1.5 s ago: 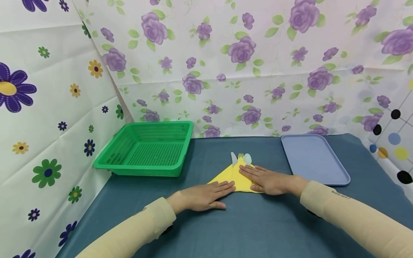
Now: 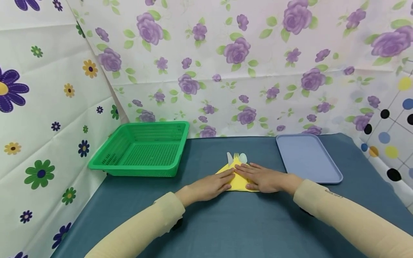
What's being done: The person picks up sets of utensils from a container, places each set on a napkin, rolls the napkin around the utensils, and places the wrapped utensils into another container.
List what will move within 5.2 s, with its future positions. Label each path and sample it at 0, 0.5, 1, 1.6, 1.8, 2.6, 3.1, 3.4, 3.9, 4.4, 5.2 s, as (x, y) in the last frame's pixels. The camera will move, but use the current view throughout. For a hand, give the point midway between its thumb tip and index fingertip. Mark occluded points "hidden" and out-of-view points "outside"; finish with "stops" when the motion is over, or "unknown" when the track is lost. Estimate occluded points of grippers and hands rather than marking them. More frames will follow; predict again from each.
right hand: (236, 176) (242, 177) (252, 181) (254, 181) (254, 181) (259, 176) (261, 176) (261, 174) (257, 169) (256, 164) (247, 171)

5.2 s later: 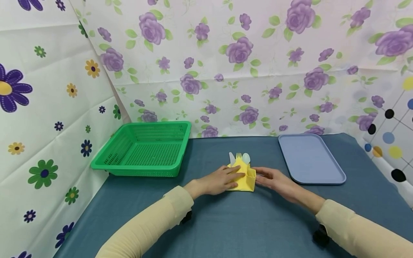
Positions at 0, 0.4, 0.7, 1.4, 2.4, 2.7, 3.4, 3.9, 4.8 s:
left hand: (238, 177) (235, 170) (234, 170) (235, 169) (230, 187) stops
right hand: (249, 171) (247, 172) (244, 174) (240, 183) stops

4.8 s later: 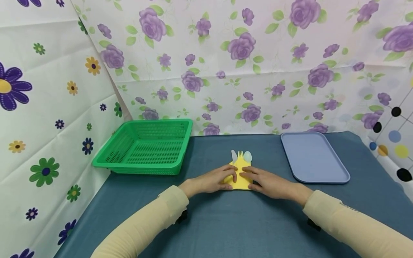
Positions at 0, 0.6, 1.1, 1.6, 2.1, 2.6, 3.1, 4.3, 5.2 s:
left hand: (231, 184) (232, 186) (233, 186) (233, 186) (231, 186) (225, 191) (216, 182) (211, 177) (211, 175)
right hand: (241, 180) (239, 174) (238, 173) stops

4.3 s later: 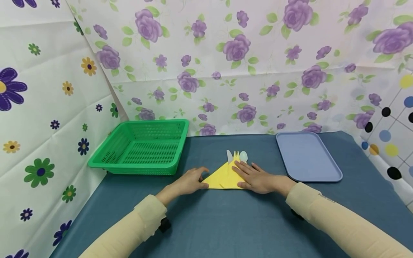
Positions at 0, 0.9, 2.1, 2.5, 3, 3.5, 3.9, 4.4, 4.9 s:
left hand: (207, 177) (206, 175) (215, 168) (221, 174) (234, 170) (236, 170) (236, 170) (236, 182) (237, 181)
right hand: (231, 174) (232, 174) (232, 173) (231, 173) (233, 174) (233, 174) (240, 170) (242, 166) (242, 165)

